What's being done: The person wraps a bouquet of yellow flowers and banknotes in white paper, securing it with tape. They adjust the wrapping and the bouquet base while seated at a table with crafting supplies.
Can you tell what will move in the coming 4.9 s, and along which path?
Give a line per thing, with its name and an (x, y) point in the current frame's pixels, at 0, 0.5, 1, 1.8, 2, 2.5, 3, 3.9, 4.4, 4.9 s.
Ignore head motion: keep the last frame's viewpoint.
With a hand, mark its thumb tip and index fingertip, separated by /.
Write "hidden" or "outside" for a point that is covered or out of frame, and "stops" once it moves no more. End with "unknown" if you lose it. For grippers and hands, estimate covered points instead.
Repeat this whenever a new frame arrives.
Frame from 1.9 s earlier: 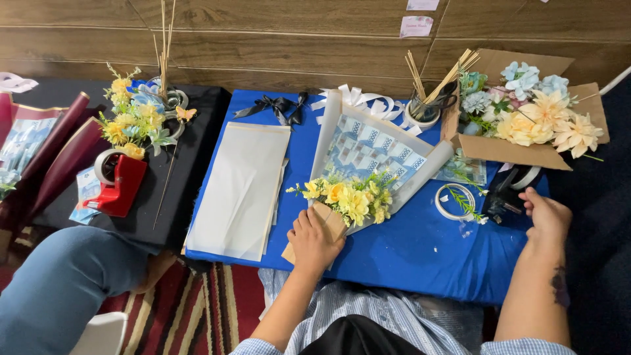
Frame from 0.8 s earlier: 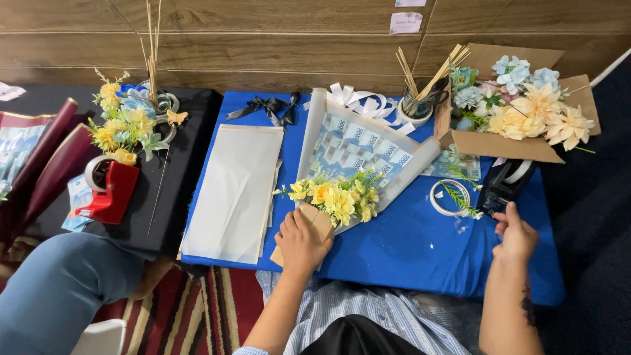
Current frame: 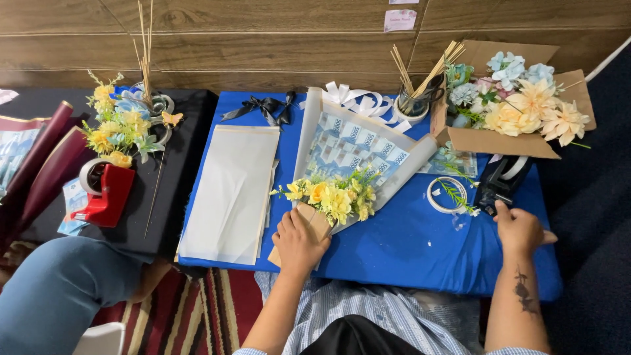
left hand: (329, 238)/(293, 209) (329, 238)/(293, 209) (328, 239)/(292, 209) (329, 238)/(292, 210) (330, 237)/(293, 209) (330, 239)/(293, 209) (330, 238)/(294, 209) (328, 239)/(300, 214) (326, 239)/(309, 222) (325, 238)/(315, 221)
right hand: (501, 202)/(496, 223) (500, 201)/(491, 221) (503, 202)/(496, 218) (501, 205)/(496, 223) (505, 204)/(505, 231) (500, 202)/(493, 221) (495, 217)/(496, 237) (325, 230)/(330, 240) stops

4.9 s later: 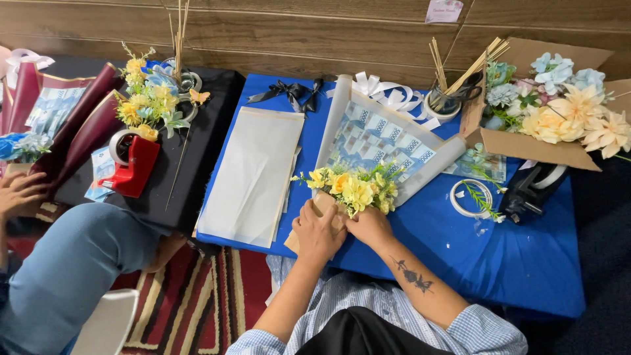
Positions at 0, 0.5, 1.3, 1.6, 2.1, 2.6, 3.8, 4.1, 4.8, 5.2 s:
left hand: (343, 228)/(334, 210) (343, 230)/(334, 212) (347, 231)/(333, 212) (347, 230)/(331, 213) (348, 233)/(334, 214) (353, 232)/(338, 215) (369, 244)/(331, 215) (338, 213)/(335, 208) (340, 211)/(337, 209) (344, 211)/(343, 212)
right hand: (348, 224)/(351, 232) (357, 236)/(359, 229) (356, 230)/(357, 229) (352, 225)/(354, 223) (355, 224)/(353, 223) (362, 237)/(362, 224) (376, 226)/(405, 205) stops

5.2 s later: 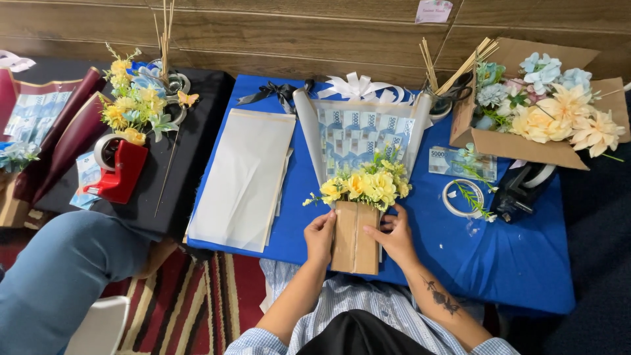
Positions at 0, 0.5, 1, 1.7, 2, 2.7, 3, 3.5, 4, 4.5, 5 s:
yellow flower and banknote bouquet in white paper: (360, 172) (360, 171) (368, 169) (366, 167) (365, 167) (363, 168) (350, 180) (370, 211) (370, 189) (373, 216) (370, 215)
left hand: (336, 212)/(336, 213) (362, 238)/(333, 212) (362, 241)/(332, 206) (363, 235)/(324, 204) (357, 231)/(316, 199) (346, 223)/(312, 198) (317, 235)/(292, 197) (317, 249)/(310, 200) (313, 242)/(300, 189) (321, 249)/(318, 200) (319, 248)/(314, 199)
right hand: (366, 230)/(396, 205) (366, 230)/(395, 206) (363, 227)/(392, 208) (374, 227)/(386, 207) (364, 231)/(376, 206) (539, 191)/(521, 197) (533, 189)/(527, 195) (517, 218)/(512, 221) (511, 228)/(515, 222) (512, 212)/(509, 219) (511, 211)/(510, 219)

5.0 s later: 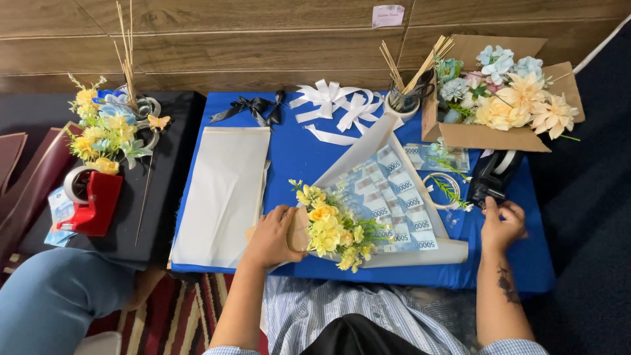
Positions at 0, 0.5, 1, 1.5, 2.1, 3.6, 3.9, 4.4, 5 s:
yellow flower and banknote bouquet in white paper: (352, 218) (349, 216) (349, 216) (351, 215) (350, 215) (345, 187) stops
left hand: (306, 257)/(296, 208) (302, 256)/(291, 208) (303, 256)/(291, 208) (304, 256)/(292, 208) (304, 256)/(293, 209) (298, 236)/(287, 194) (303, 233)/(293, 198) (308, 230)/(297, 220) (310, 229)/(296, 221)
right hand: (488, 198)/(488, 206) (489, 198)/(488, 208) (499, 198)/(487, 213) (493, 197)/(493, 215) (497, 198)/(519, 222) (381, 195)/(381, 182) (323, 206)/(316, 190) (295, 209)/(302, 197) (290, 212)/(294, 205)

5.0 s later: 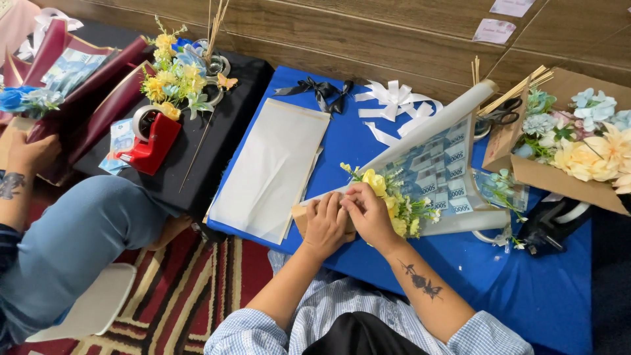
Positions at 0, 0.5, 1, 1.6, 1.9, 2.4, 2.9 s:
yellow flower and banknote bouquet in white paper: (401, 190) (401, 190) (402, 189) (403, 188) (403, 188) (399, 187) (374, 161)
left hand: (352, 222)/(342, 210) (348, 223)/(344, 211) (348, 222)/(343, 214) (350, 223)/(345, 211) (348, 224)/(346, 210) (348, 223)/(346, 209) (348, 223)/(316, 195)
right hand: (342, 200)/(348, 194) (348, 197)/(351, 189) (346, 197)/(341, 191) (349, 203)/(350, 204) (350, 204)/(355, 200) (351, 207)/(360, 206) (355, 262)/(359, 261)

